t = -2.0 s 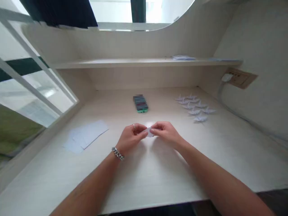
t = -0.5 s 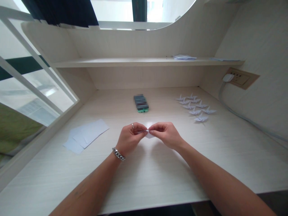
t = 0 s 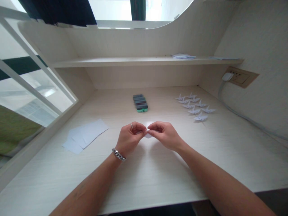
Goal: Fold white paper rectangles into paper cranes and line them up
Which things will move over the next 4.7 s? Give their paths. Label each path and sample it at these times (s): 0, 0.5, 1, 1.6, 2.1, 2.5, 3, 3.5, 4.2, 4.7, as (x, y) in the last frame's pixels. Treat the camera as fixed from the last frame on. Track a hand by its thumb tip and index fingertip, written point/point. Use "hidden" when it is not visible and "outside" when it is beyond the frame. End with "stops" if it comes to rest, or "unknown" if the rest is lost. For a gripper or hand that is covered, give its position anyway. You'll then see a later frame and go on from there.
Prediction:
partly folded white paper crane: (148, 134) (148, 134) (148, 132) (149, 136) (149, 136) (148, 134) (150, 140) (150, 134) (145, 130) (148, 128)
left hand: (149, 132)/(146, 130) (149, 131)/(145, 130) (147, 130)/(143, 129) (148, 133)/(148, 136) (147, 133)/(147, 136) (145, 132)/(145, 135) (148, 138)/(149, 142) (145, 131)/(145, 131) (147, 129)/(145, 129) (148, 131)/(144, 126)
right hand: (149, 132)/(147, 131) (150, 131)/(147, 134) (151, 128)/(150, 131) (151, 133)/(149, 136) (154, 133)/(152, 137) (153, 130)/(151, 132) (152, 135)/(152, 139) (154, 129)/(154, 133) (149, 131)/(149, 135) (150, 128)/(148, 123)

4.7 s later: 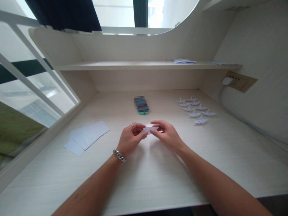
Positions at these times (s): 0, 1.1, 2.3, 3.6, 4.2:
partly folded white paper crane: (149, 130) (150, 136) stops
left hand: (150, 133)/(145, 128) (151, 135)/(149, 134) (151, 134)/(149, 133) (149, 133)/(146, 129) (150, 133)/(147, 129)
right hand: (151, 130)/(150, 125) (150, 135)/(149, 133) (150, 134)/(149, 133) (152, 133)/(152, 129) (150, 133)/(151, 131)

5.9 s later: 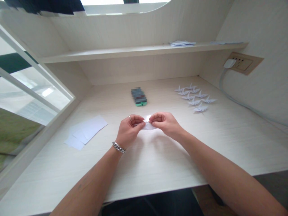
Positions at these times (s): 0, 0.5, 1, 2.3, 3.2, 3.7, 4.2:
left hand: (147, 124)/(143, 121) (148, 128)/(147, 124) (149, 128)/(149, 126) (148, 126)/(147, 125) (150, 126)/(148, 125) (149, 126)/(148, 126) (149, 127)/(146, 124)
right hand: (152, 125)/(150, 120) (150, 127)/(149, 123) (150, 127)/(149, 124) (153, 116)/(152, 114) (148, 126)/(148, 125) stops

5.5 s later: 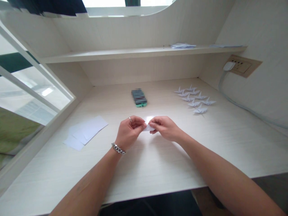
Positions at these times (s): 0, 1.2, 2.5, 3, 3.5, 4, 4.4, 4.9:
partly folded white paper crane: (148, 128) (148, 128) (148, 129) (149, 128) (149, 122) stops
left hand: (148, 126)/(144, 123) (148, 127)/(144, 124) (147, 127)/(148, 129) (144, 126)/(145, 129) (139, 119)/(139, 121) (146, 124)/(145, 125) stops
right hand: (148, 124)/(149, 129) (150, 125)/(150, 130) (150, 127)/(149, 129) (157, 124)/(154, 125) (151, 121)/(151, 124) (149, 122)/(148, 122) stops

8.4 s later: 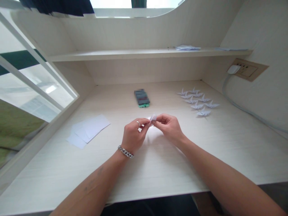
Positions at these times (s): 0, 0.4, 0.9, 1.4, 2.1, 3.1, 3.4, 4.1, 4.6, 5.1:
partly folded white paper crane: (152, 121) (151, 122) (150, 126) (150, 127) (150, 126) (151, 128) (152, 128) (153, 128) (152, 127) (148, 123)
left hand: (151, 124)/(152, 123) (149, 123)/(150, 123) (150, 123)/(150, 126) (151, 123)/(149, 128) (151, 123)/(150, 127) (153, 126)/(151, 130) (153, 127)/(151, 131) (153, 128)/(151, 132) (152, 126)/(151, 130) (148, 123)/(145, 118)
right hand: (152, 121)/(152, 122) (151, 123)/(152, 122) (150, 125)/(150, 125) (149, 124)/(149, 125) (149, 124)/(151, 125) (151, 123)/(153, 124) (151, 122)/(154, 124) (153, 118)/(157, 122) (150, 126)/(151, 126) (149, 126)/(151, 126)

